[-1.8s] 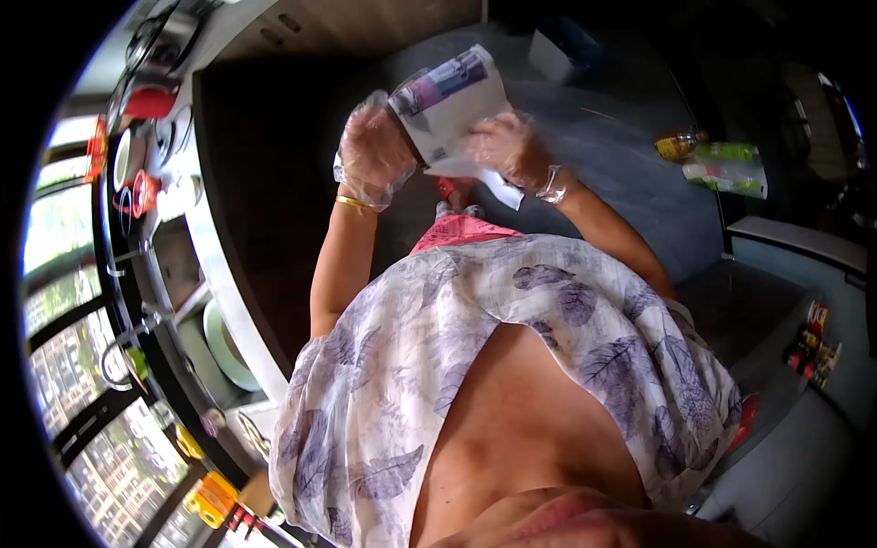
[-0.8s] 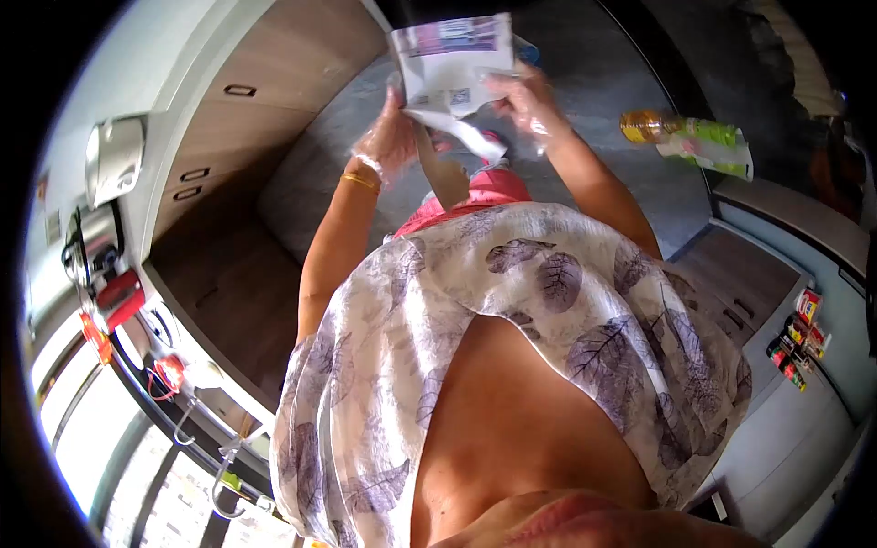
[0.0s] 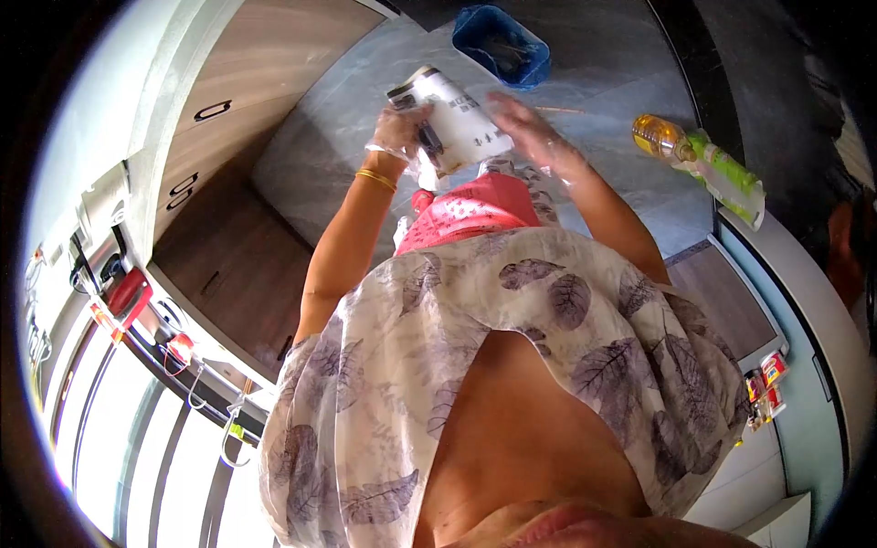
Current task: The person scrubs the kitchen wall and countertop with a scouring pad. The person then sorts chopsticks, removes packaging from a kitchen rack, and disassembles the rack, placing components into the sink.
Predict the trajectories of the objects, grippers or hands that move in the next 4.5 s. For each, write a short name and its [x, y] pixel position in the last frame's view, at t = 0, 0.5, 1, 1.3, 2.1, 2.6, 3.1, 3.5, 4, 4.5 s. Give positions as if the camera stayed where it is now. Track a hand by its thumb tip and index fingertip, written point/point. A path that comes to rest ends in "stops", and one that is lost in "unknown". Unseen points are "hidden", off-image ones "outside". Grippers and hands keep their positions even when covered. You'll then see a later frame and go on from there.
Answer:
white printed paper packaging: [449, 121] [458, 127] [538, 47] [517, 53] [525, 87] hidden hidden hidden hidden hidden
black rectangular utensil holder: hidden hidden hidden hidden hidden [357, 502] [357, 502] [357, 502] [357, 502] [340, 492]
left hand: [428, 100]/[426, 92] [443, 113]/[445, 107] [398, 165]/[410, 164] [392, 191]/[395, 188] [371, 359]/[378, 349] [443, 455]/[444, 431] [416, 495]/[412, 488] [385, 532]/[384, 529] outside [377, 546]/[372, 542]
right hand: [491, 126]/[484, 100] [477, 151]/[477, 133] [550, 67]/[553, 62] [524, 67]/[539, 53] [545, 124]/[547, 116] [406, 227]/[407, 219] [349, 269]/[348, 262] [315, 465]/[316, 464] outside outside

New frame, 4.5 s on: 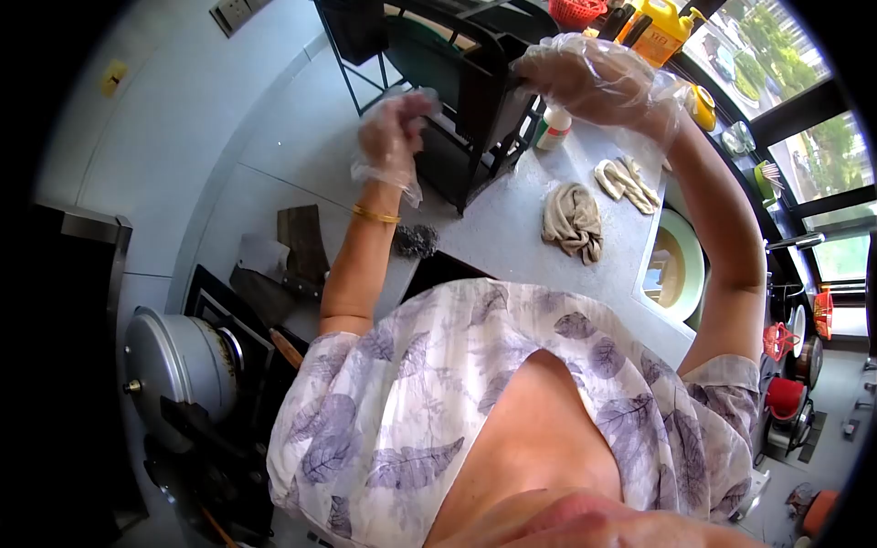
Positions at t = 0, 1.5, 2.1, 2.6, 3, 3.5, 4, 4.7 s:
black rectangular utensil holder: [489, 93] [497, 96] [503, 91] [508, 72] [509, 79] [537, 17] [620, 169] [588, 266]
left hand: [396, 97]/[418, 94] [439, 101]/[465, 105] [433, 85]/[470, 87] [479, 124]/[492, 95] [488, 117]/[491, 110] [417, 49]/[464, 19] [478, 187]/[493, 180] [625, 293]/[631, 264]
right hand: [542, 82]/[528, 71] [560, 82]/[545, 63] [573, 52]/[541, 29] [589, 43]/[544, 33] [596, 28]/[542, 27] [663, 6]/outside [682, 217]/[691, 194] [701, 328]/[707, 319]

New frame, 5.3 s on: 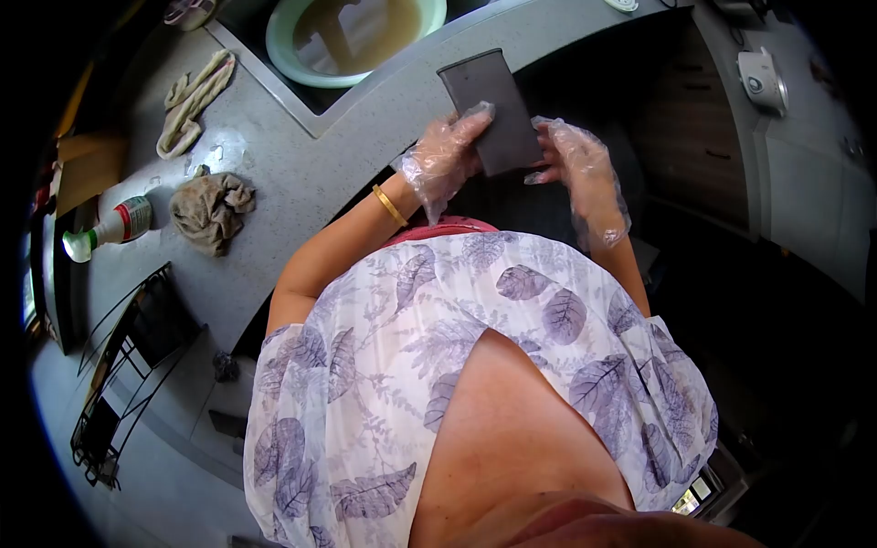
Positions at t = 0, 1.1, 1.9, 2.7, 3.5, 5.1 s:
black rectangular utensil holder: [491, 112] outside hidden hidden hidden hidden
black and red scissors: hidden hidden hidden hidden [139, 513] [184, 356]
left hand: [485, 108]/[498, 116] [213, 306]/[213, 284] [117, 469]/[115, 458] unknown
right hand: [556, 130]/[543, 125] outside unknown

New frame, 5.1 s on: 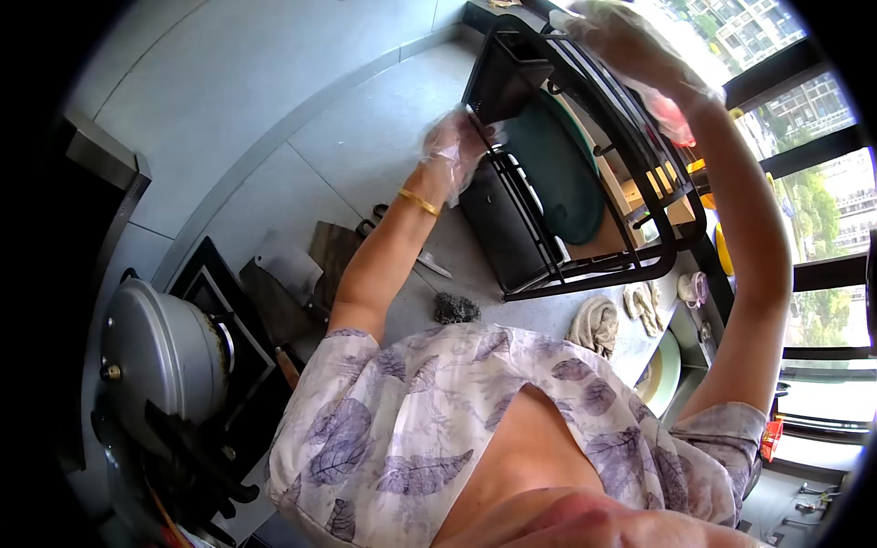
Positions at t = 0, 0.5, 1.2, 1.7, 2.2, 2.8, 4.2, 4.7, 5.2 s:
black rectangular utensil holder: [504, 77] [507, 75] [514, 68] [516, 57] [632, 177] [700, 300] [638, 324] stops
steel wool scouring pad: [456, 310] [456, 310] [456, 310] [456, 310] [456, 310] [456, 310] [429, 180] [420, 181] [435, 198]
left hand: [457, 104]/[488, 112] [448, 109]/[482, 103] [460, 102]/[489, 91] [463, 108]/[495, 101] unknown
right hand: [590, 8]/[583, 21] [564, 31]/[569, 34] [546, 12]/[546, 4] outside unknown

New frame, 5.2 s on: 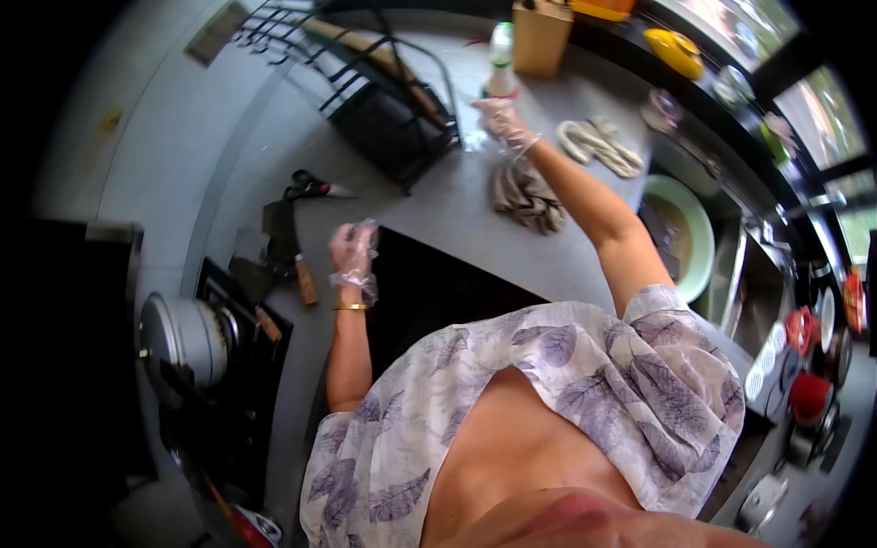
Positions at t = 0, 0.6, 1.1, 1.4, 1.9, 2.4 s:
steel wool scouring pad: [360, 238] [402, 190] [402, 172] hidden hidden hidden
green and wooden cutting boards: [377, 66] [377, 66] [381, 59] [380, 57] outside [659, 90]
left hand: [367, 225]/[366, 231] [410, 178]/[388, 152] [404, 151]/[403, 160] [402, 148]/[394, 157] [412, 151]/[403, 158] [404, 235]/[381, 232]
right hand: [480, 115]/[471, 104] [470, 65]/[468, 64] [361, 49]/[376, 44] [369, 30]/[361, 26] outside [773, 102]/[755, 71]

